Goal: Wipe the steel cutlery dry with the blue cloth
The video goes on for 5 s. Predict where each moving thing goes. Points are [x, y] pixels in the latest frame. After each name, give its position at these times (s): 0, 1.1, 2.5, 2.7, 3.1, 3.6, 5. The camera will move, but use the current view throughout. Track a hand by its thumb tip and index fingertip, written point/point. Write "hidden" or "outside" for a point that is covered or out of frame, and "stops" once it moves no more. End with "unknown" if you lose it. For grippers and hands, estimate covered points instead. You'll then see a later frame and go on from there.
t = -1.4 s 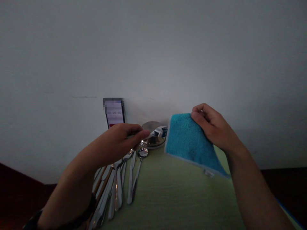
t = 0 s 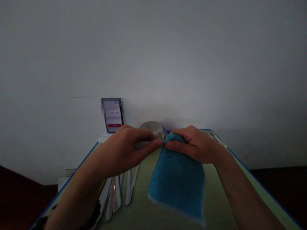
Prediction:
blue cloth: [178, 179] [180, 173] [181, 171] [185, 169] [182, 169] [186, 170] [178, 159]
steel fork with white handle: [157, 142] [160, 138] [156, 145] [152, 144] [152, 144] [150, 146] [150, 138]
left hand: [162, 144]/[155, 150] [158, 146]/[153, 135] [161, 149]/[155, 155] [160, 148]/[153, 153] [160, 149]/[151, 155] [159, 154]/[155, 146] [158, 142]/[160, 128]
right hand: [167, 148]/[171, 151] [166, 144]/[172, 146] [167, 155]/[166, 147] [172, 149]/[170, 142] [173, 151]/[168, 144] [177, 147]/[173, 143] [176, 134]/[174, 134]

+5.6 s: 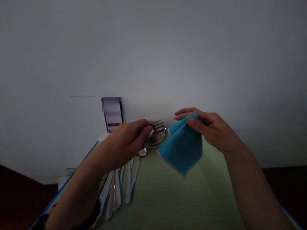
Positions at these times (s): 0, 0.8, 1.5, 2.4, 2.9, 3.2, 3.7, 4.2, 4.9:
blue cloth: [183, 145] [178, 155] [169, 160] [188, 144] [181, 157] [183, 158] [178, 156] [170, 148] [169, 147]
steel fork with white handle: [149, 132] [150, 134] [150, 133] [146, 136] [155, 142] [156, 139] [155, 137] [159, 137] [156, 138]
left hand: [155, 132]/[154, 139] [167, 148]/[161, 140] [162, 140]/[157, 142] [151, 137]/[150, 141] [162, 145]/[158, 155] [162, 140]/[159, 152] [159, 140]/[157, 152] [163, 143]/[163, 149] [161, 142]/[155, 156]
right hand: [188, 120]/[177, 119] [175, 132]/[166, 129] [171, 137]/[167, 127] [183, 123]/[183, 125] [174, 135]/[171, 138] [176, 132]/[172, 135] [178, 135]/[170, 137] [169, 144]/[170, 136] [172, 145]/[170, 141]

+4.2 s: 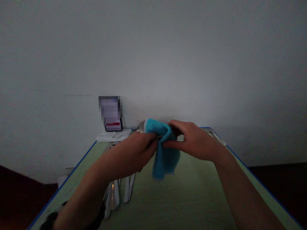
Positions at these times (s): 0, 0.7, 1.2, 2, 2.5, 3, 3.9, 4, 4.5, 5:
blue cloth: [165, 149] [165, 148] [172, 141] [179, 152] [180, 159] [179, 146] [184, 158] [184, 157] [172, 152] [177, 157]
steel fork with white handle: [155, 139] [151, 140] [151, 139] [153, 148] [152, 147] [153, 149] [156, 145] [156, 144] [151, 146] [150, 149]
left hand: [159, 144]/[159, 150] [157, 143]/[151, 157] [157, 142]/[151, 151] [160, 150]/[156, 158] [159, 148]/[153, 159] [158, 151]/[155, 158] [161, 146]/[157, 156] [160, 146]/[158, 154] [156, 146]/[153, 159] [154, 150]/[150, 160]
right hand: [165, 146]/[166, 137] [168, 146]/[166, 142] [174, 135]/[175, 136] [167, 133]/[168, 143] [175, 144]/[162, 132] [169, 134]/[171, 128] [168, 143]/[169, 140] [168, 142]/[169, 138] [166, 136]/[162, 136] [162, 141]/[158, 140]

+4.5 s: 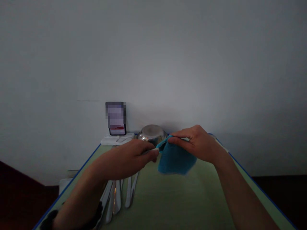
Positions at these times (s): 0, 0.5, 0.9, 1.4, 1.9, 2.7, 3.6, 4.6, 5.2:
blue cloth: [176, 157] [180, 162] [181, 166] [181, 164] [180, 169] [188, 171] [186, 169] [191, 171] [193, 170]
steel fork with white handle: [155, 150] [153, 154] [153, 151] [151, 155] [154, 156] [161, 153] [161, 151] [160, 147] [165, 148]
left hand: [159, 150]/[156, 163] [157, 155]/[154, 165] [158, 152]/[153, 162] [155, 158]/[150, 165] [158, 159]/[153, 167] [162, 156]/[159, 162] [163, 154]/[162, 154] [158, 152]/[158, 143] [165, 155]/[165, 147]
right hand: [170, 141]/[166, 140] [166, 146]/[161, 144] [171, 162]/[161, 141] [174, 147]/[170, 152] [171, 151]/[165, 152] [167, 153]/[163, 154] [168, 155]/[165, 153] [174, 152]/[170, 153] [174, 150]/[172, 152]

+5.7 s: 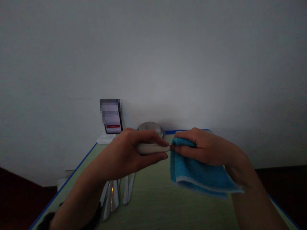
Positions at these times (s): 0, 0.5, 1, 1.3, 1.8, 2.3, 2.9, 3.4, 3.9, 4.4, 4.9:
right hand: [177, 151]/[176, 154] [174, 151]/[172, 153] [173, 153]/[173, 154] [173, 153]/[173, 154] [175, 152]/[174, 154] [175, 151]/[173, 154] [174, 151]/[170, 153] stops

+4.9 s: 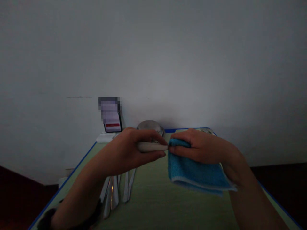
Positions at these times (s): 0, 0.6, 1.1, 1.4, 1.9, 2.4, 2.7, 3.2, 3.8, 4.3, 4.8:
blue cloth: [196, 170] [196, 170] [196, 170] [196, 170] [196, 169] [196, 169] [196, 169] [193, 167] [186, 163] [183, 159] [182, 157]
steel fork with white handle: [164, 148] [164, 148] [164, 148] [164, 148] [164, 147] [164, 147] [164, 147] [162, 146] [160, 143] [160, 142] [163, 142]
left hand: [164, 154]/[164, 146] [165, 154]/[164, 147] [164, 154]/[164, 147] [165, 154]/[164, 147] [165, 154]/[165, 146] [165, 154]/[162, 145] [165, 154]/[166, 146] [161, 154]/[163, 145] [160, 152]/[160, 142] stops
right hand: [172, 151]/[169, 153] [172, 152]/[169, 153] [171, 152]/[169, 153] [171, 152]/[169, 153] [171, 152]/[169, 152] [171, 151]/[168, 152] [171, 152]/[170, 152] [178, 151]/[172, 150] [173, 145]/[166, 144] [172, 143]/[166, 141] [174, 144]/[166, 141]

